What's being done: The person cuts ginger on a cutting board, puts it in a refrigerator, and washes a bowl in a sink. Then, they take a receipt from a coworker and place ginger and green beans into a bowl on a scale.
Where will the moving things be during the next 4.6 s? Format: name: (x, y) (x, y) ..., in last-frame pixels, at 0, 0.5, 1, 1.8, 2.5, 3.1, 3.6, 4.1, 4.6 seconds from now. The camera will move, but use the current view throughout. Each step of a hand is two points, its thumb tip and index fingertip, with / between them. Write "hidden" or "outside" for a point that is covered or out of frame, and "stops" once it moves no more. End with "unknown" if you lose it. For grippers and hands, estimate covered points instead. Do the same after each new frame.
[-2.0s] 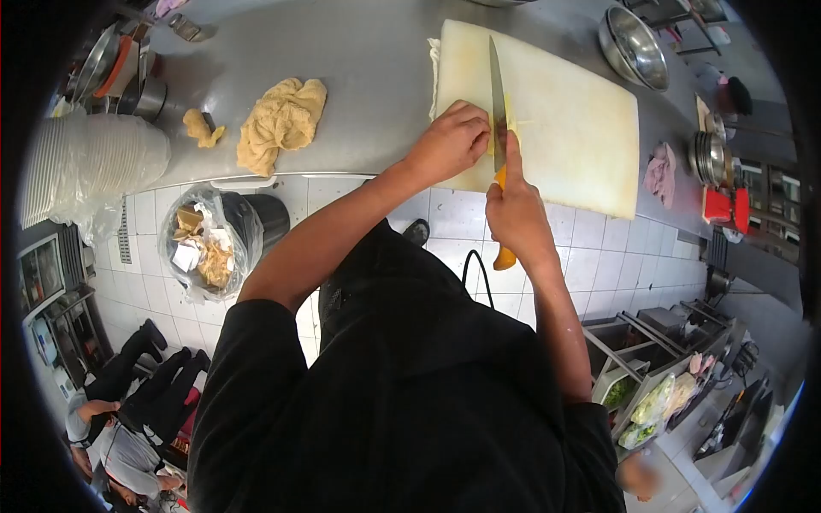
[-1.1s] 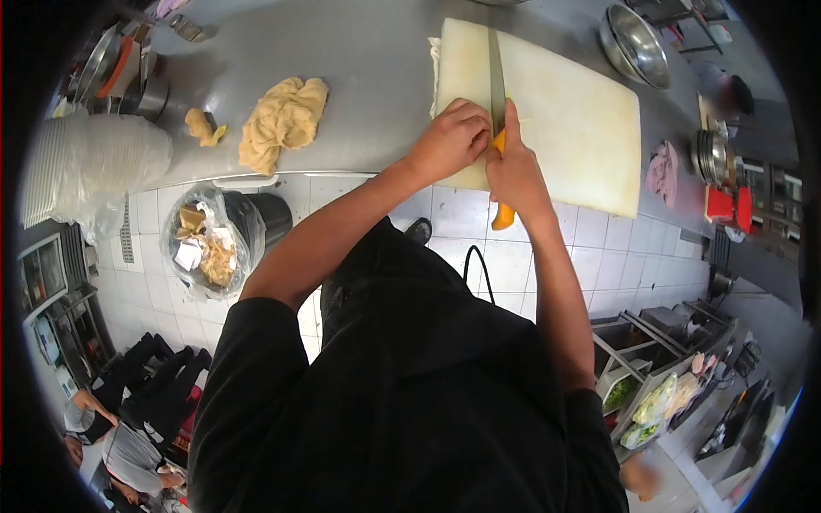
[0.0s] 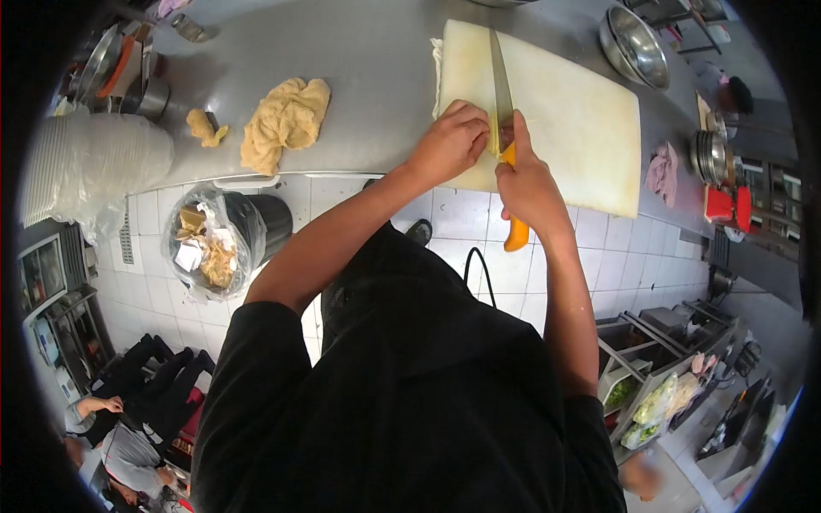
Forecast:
bunch of julienned ginger: (494, 130) (511, 111) (509, 107) (493, 134) (492, 134) (493, 132) (509, 109) (512, 113) (511, 127)
right hand: (509, 169)/(522, 125) (496, 173)/(512, 127) (503, 175)/(516, 129) (505, 172)/(518, 124) (504, 173)/(516, 127) (504, 173)/(515, 127) (503, 173)/(516, 125) (498, 165)/(512, 119) (493, 179)/(508, 130)

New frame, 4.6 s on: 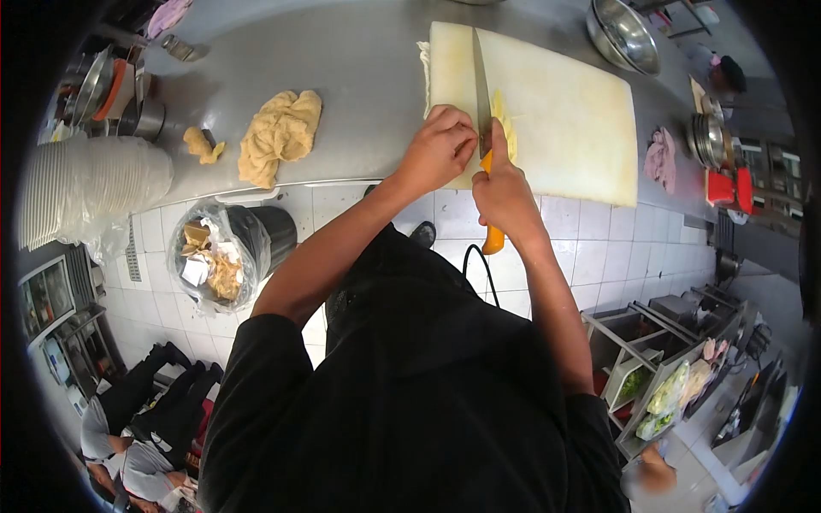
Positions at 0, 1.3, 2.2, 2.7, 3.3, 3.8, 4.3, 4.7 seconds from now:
knife with orange handle: (485, 131) (485, 119) (506, 119) (501, 154) (525, 185) (537, 199) (529, 213) (524, 209)
left hand: (471, 141)/(472, 137) (467, 136)/(472, 130) (474, 128)/(474, 119) (506, 141)/(504, 135) (467, 85)/(485, 57) (498, 106)/(492, 102) (513, 123)/(512, 117) (512, 119)/(515, 113)
right hand: (487, 178)/(498, 129) (488, 161)/(498, 116) (509, 172)/(527, 135) (501, 194)/(515, 185) (532, 239)/(557, 228) (546, 254)/(566, 242) (539, 264)/(555, 256) (530, 263)/(552, 249)

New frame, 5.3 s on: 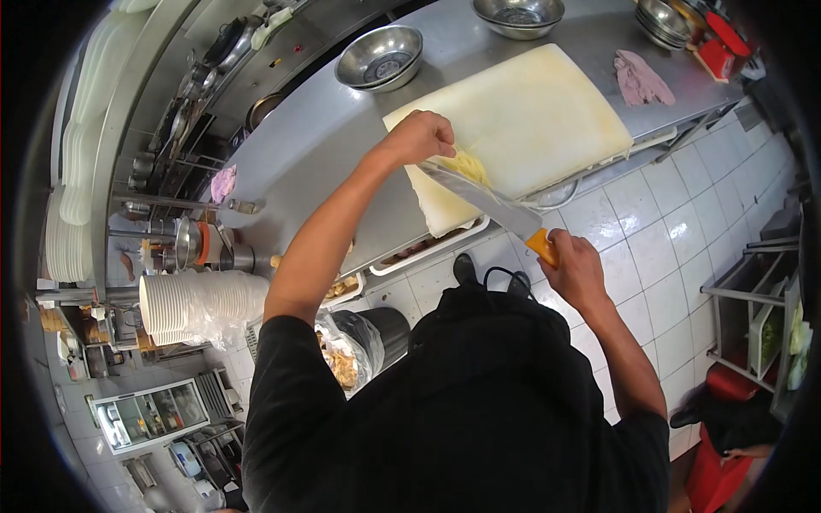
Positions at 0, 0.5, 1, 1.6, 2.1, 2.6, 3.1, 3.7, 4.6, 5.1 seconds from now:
knife with orange handle: (508, 217) (524, 222) (536, 239) (516, 188) (493, 189) (478, 206) (497, 216) (499, 233) (487, 230) (493, 216)
left hand: (450, 151)/(448, 146) (444, 163)/(443, 162) (441, 151)/(438, 151) (431, 172)/(430, 166) (475, 183)/(479, 171) (486, 182)/(488, 175) (401, 199)/(401, 195) (423, 193)/(421, 191) (422, 200)/(421, 201) (429, 206)/(428, 204)
right hand: (545, 260)/(553, 238) (557, 269)/(569, 247) (571, 288)/(581, 265) (545, 242)/(552, 213) (529, 232)/(531, 207) (521, 248)/(520, 220) (537, 268)/(531, 239) (528, 272)/(534, 255) (510, 266)/(516, 250) (514, 254)/(522, 236)

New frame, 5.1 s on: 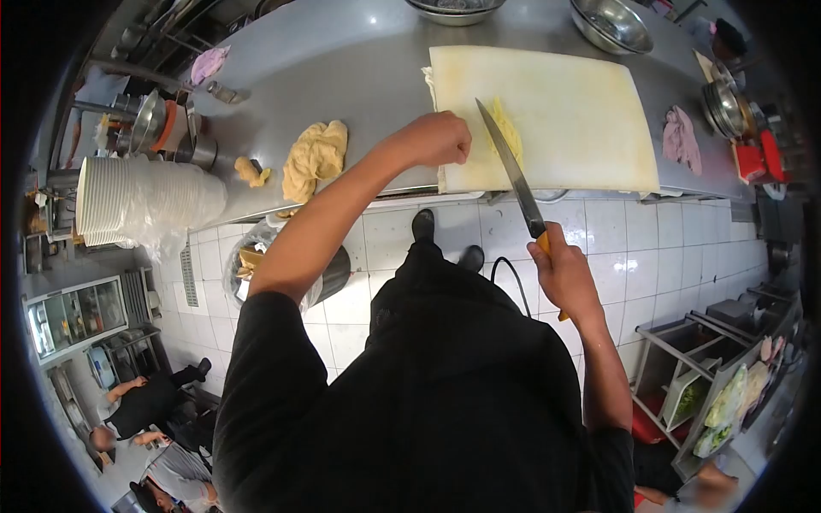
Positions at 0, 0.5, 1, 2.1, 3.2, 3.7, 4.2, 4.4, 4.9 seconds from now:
knife with orange handle: (526, 200) (537, 225) (545, 218) (535, 225) (527, 222) (533, 224) (529, 220) (524, 219) (519, 201)
left hand: (456, 160)/(455, 157) (465, 141)/(472, 138) (475, 154)/(482, 146) (480, 167)/(473, 152) (463, 152)/(463, 147) (473, 154)/(473, 149) (462, 151)/(462, 146) (461, 152)/(462, 148) (476, 152)/(477, 147)
right hand: (535, 248)/(546, 232) (548, 275)/(557, 259) (556, 272)/(566, 255) (550, 276)/(558, 261) (541, 271)/(550, 257) (542, 270)/(549, 255) (544, 274)/(551, 258) (540, 273)/(548, 261) (529, 242)/(538, 229)

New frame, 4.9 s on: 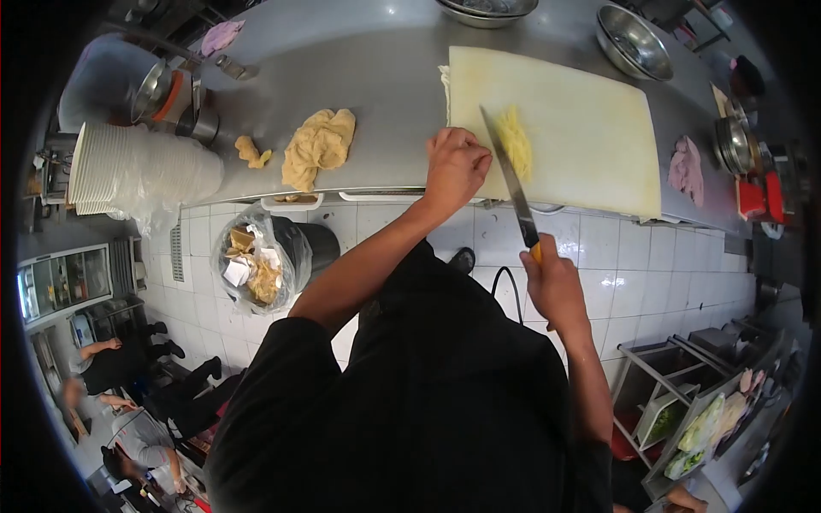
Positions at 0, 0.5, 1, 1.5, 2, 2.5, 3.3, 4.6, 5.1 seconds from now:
knife with orange handle: (522, 213) (557, 196) (555, 189) (583, 210) (599, 147) (595, 134) stops
bunch of julienned ginger: (514, 144) (514, 144) (514, 144) (514, 144) (514, 144) (514, 144) (514, 144) (514, 144) (512, 119)
left hand: (486, 159)/(487, 154) (486, 162)/(484, 152) (553, 174)/(548, 159) (486, 111)/(486, 98) (507, 205)/(511, 193) (511, 180)/(516, 172) (243, 169)/(234, 170) (264, 261)/(269, 255) (330, 181)/(335, 168)
right hand: (529, 256)/(539, 244) (554, 251)/(565, 234) (570, 245)/(589, 230) (585, 260)/(592, 242) (600, 184)/(615, 168) (526, 192)/(533, 187) (402, 264)/(405, 256) (496, 141)/(542, 147) (497, 121)/(516, 114)

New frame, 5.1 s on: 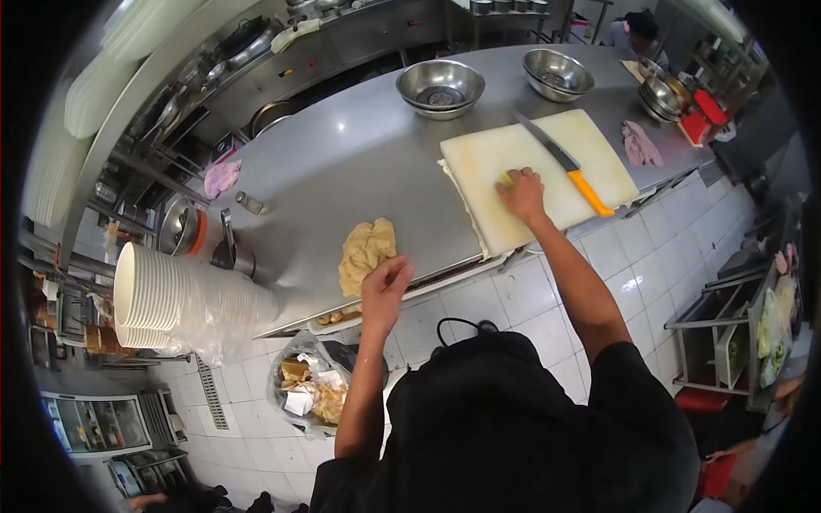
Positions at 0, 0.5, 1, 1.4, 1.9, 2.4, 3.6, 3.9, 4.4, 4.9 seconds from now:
bunch of julienned ginger: (508, 181) (507, 185) (508, 204) (518, 200) (572, 235) (551, 248) (693, 322) (720, 304) (743, 280) (754, 256)
left hand: (409, 269)/(406, 259) (496, 173)/(489, 163) (517, 254)/(518, 258) (500, 230)/(494, 224) (510, 191)/(504, 177) (557, 239)/(562, 233) (507, 278)/(501, 275) (530, 306)/(523, 310) (660, 207)/(654, 205) (703, 195)/(699, 194)
right hand: (499, 187)/(509, 176) (505, 192)/(507, 182) (512, 216)/(513, 198) (525, 206)/(518, 195) (581, 223)/(574, 219) (557, 243)/(552, 238) (705, 315)/(703, 308) (729, 298)/(728, 292) (751, 276)/(748, 271) (760, 251)/(758, 248)

